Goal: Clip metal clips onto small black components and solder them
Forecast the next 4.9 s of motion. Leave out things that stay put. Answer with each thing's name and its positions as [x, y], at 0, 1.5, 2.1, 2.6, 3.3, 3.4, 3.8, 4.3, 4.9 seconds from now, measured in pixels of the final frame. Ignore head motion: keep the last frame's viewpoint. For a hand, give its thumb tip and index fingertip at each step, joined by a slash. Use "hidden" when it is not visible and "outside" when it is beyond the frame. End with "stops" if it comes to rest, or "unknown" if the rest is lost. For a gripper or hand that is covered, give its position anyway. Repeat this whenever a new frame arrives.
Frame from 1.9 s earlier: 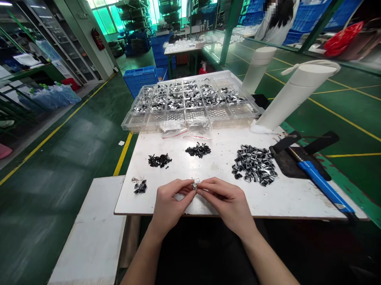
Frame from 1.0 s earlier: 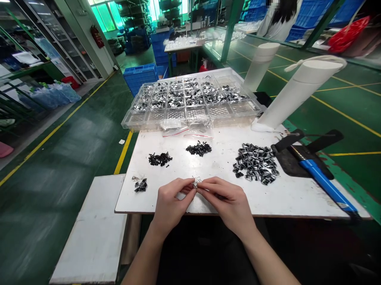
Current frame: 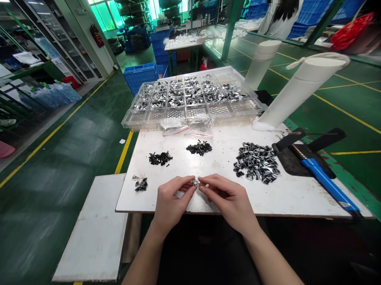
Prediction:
small metal clip assembly: [196, 183] [197, 185] [196, 184] [195, 185] [196, 188] [196, 188] [196, 188] [196, 190] [197, 192]
left hand: [194, 186]/[197, 180] [197, 189]/[200, 182] [196, 189]/[199, 181] [196, 192]/[198, 179] [196, 190]/[198, 185] [196, 190]/[198, 185] [194, 191]/[195, 182] [195, 193]/[195, 185] [195, 195]/[197, 188]
right hand: [201, 186]/[195, 179] [200, 186]/[198, 185] [202, 187]/[192, 183] [201, 189]/[194, 187] [201, 191]/[197, 191] [202, 191]/[196, 191] [202, 193]/[196, 194] [202, 193]/[193, 191] [203, 196]/[193, 194]

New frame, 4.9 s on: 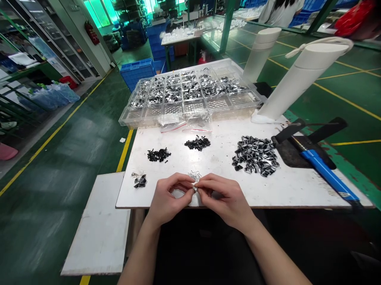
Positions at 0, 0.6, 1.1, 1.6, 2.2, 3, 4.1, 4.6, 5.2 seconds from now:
small metal clip assembly: [195, 187] [197, 185] [196, 190] [196, 192] [192, 181] stops
small black component: hidden hidden hidden hidden [200, 169] [194, 180] hidden hidden hidden
left hand: [194, 190]/[195, 183] [200, 194]/[201, 178] [199, 195]/[201, 187] [199, 195]/[202, 190] [193, 185]/[195, 177] [194, 183]/[193, 176] [194, 185]/[195, 180] [192, 184]/[188, 180] [192, 184]/[192, 180]
right hand: [201, 190]/[191, 189] [201, 189]/[194, 189] [178, 163]/[174, 165] [171, 161]/[172, 167] [200, 169]/[202, 169] [197, 183]/[193, 183] [196, 183]/[195, 180] [197, 187]/[188, 182] [198, 182]/[191, 178]

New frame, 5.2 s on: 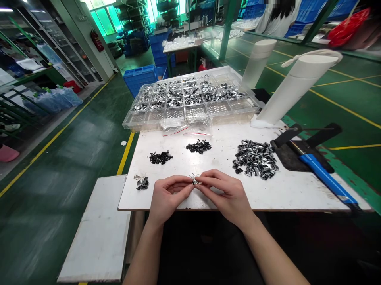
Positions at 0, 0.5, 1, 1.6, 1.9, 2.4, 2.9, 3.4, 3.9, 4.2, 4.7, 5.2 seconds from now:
blue-handled soldering iron: [312, 162] [312, 162] [312, 162] [312, 162] [312, 162] [281, 178] [247, 196] [243, 195] [242, 193] [244, 192] [242, 193] [247, 191]
right hand: [199, 184]/[193, 180] [203, 183]/[194, 180] [202, 184]/[192, 182] [199, 184]/[195, 176] [261, 170]/[258, 164] unknown

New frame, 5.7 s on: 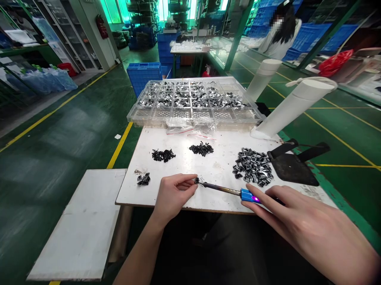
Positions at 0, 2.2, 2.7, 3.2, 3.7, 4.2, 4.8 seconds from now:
blue-handled soldering iron: [247, 196] [297, 171] [296, 174] [296, 176] [276, 172] [246, 151] [205, 130]
left hand: [198, 186]/[199, 176] [197, 185]/[199, 177] [200, 185]/[196, 176] [199, 181]/[195, 177] [199, 182]/[197, 178] [200, 187]/[200, 181] [200, 188]/[202, 184]
right hand: [255, 203]/[248, 189] [293, 172]/[284, 174] [276, 176]/[267, 177] [273, 181]/[259, 177] [261, 178]/[253, 177] [222, 167]/[238, 171] [208, 139]/[203, 137]

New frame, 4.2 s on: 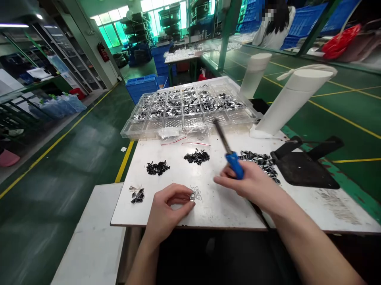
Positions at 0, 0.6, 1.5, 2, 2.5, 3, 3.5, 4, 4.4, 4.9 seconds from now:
blue-handled soldering iron: [233, 161] [195, 138] [193, 139] [197, 135] [208, 130] [223, 134] [236, 182] [232, 182] [230, 184] [225, 187]
small black component: hidden hidden hidden hidden hidden [200, 157] [206, 197] [204, 200] [202, 204] [198, 203]
right hand: [213, 178]/[232, 181] [202, 146]/[196, 145] [199, 149]/[196, 148] [201, 147]/[199, 147] [196, 148]/[205, 143] [202, 161]/[222, 152] [207, 198]/[230, 198] [206, 198]/[229, 201] [204, 203]/[229, 202] [200, 201]/[221, 205]

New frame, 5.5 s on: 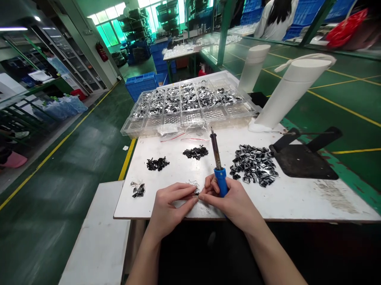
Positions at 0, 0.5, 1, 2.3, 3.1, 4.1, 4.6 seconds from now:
small metal clip assembly: [197, 194] [197, 195] [195, 194] [198, 193] [197, 196] [189, 188] [189, 187]
blue-handled soldering iron: [221, 177] [219, 178] [217, 182] [218, 181] [216, 182] [237, 176] hidden
left hand: [196, 199]/[201, 189] [195, 198]/[200, 191] [195, 199]/[192, 196] [195, 197]/[200, 194] [198, 203]/[201, 193] [192, 194]/[190, 182] [191, 193]/[190, 182]
right hand: [197, 196]/[214, 191] [196, 196]/[211, 193] [196, 197]/[198, 189] [198, 194]/[210, 196] [197, 194]/[202, 194] [243, 192]/[227, 180] unknown

